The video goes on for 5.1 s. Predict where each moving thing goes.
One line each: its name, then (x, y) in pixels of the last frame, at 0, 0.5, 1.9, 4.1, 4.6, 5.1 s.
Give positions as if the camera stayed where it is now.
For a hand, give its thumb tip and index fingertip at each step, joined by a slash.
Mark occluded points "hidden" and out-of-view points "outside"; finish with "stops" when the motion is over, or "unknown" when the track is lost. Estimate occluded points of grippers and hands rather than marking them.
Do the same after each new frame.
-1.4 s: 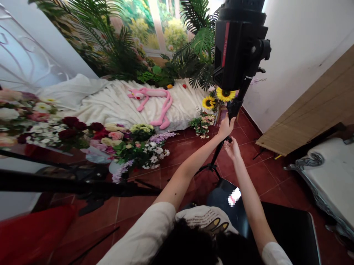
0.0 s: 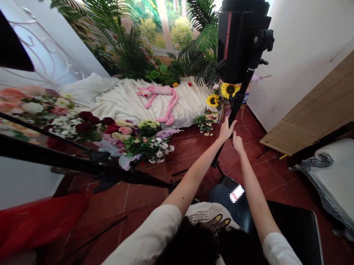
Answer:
black studio strobe with red stripe on stand: (241, 46) (241, 46) (229, 70) (229, 70) (229, 70) hidden
black light stand with dome reflector lamp: (86, 165) (86, 165) (30, 127) (38, 117) (44, 119) (46, 122)
left hand: (235, 122)/(232, 118) (216, 158)/(219, 158) (127, 176)/(130, 168) (128, 175)/(133, 168) (127, 176)/(132, 169) (133, 173)/(128, 170)
right hand: (233, 131)/(231, 142) (234, 132)/(232, 144) (131, 162)/(134, 165) (122, 160)/(126, 167) (133, 164)/(135, 166) (134, 165)/(134, 167)

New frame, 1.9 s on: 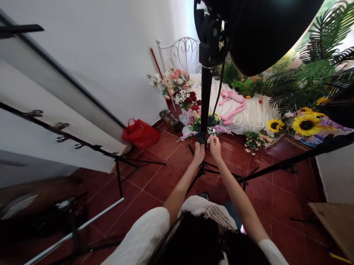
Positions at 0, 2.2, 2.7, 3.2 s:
right hand: (211, 136)/(209, 139) (206, 131)/(204, 137) (207, 137)/(207, 140) (207, 138)/(205, 140)

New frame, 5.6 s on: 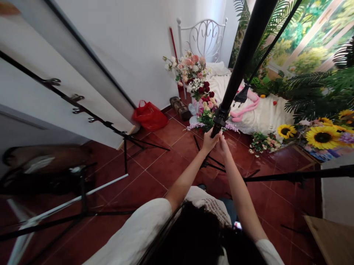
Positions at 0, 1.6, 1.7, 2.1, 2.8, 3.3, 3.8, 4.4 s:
black light stand with dome reflector lamp: (231, 92) (233, 90) (233, 92) (230, 92) (226, 100) stops
left hand: (220, 133)/(218, 135) (225, 123)/(222, 125) (224, 124)/(221, 125) (220, 130)/(216, 127) (268, 161)/(269, 164) (322, 169)/(314, 175) stops

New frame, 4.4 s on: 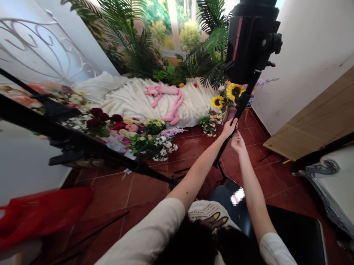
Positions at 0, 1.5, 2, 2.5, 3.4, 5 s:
black studio strobe with red stripe on stand: (250, 48) (256, 66) (246, 80) stops
left hand: (236, 118)/(237, 125) (233, 117)/(237, 126) (231, 124)/(233, 127) (230, 119)/(232, 128) stops
right hand: (236, 131)/(237, 135) (230, 112)/(239, 98) (227, 121)/(234, 108) (231, 135)/(236, 125) (242, 133)/(237, 133) (234, 132)/(235, 140)

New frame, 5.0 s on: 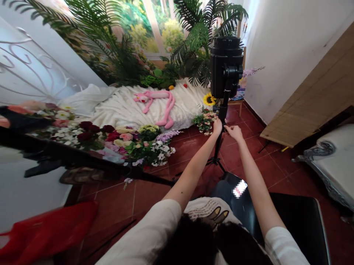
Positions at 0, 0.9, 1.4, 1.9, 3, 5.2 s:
black light stand with dome reflector lamp: (50, 149) (50, 149) (19, 141) (40, 132) (54, 132) (56, 131)
left hand: (218, 114)/(224, 119) (149, 188)/(142, 191) (115, 171)/(127, 163) (121, 170)/(127, 163) (122, 169)/(129, 164) (121, 170)/(132, 165)
right hand: (224, 126)/(226, 133) (205, 137)/(206, 142) (154, 151)/(158, 156) (112, 156)/(120, 160) (126, 159)/(125, 159) (137, 165)/(141, 164)

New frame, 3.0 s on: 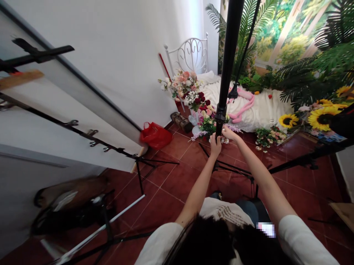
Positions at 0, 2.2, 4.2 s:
right hand: (218, 130)/(218, 130) (219, 137)/(221, 139) (225, 133)/(222, 132)

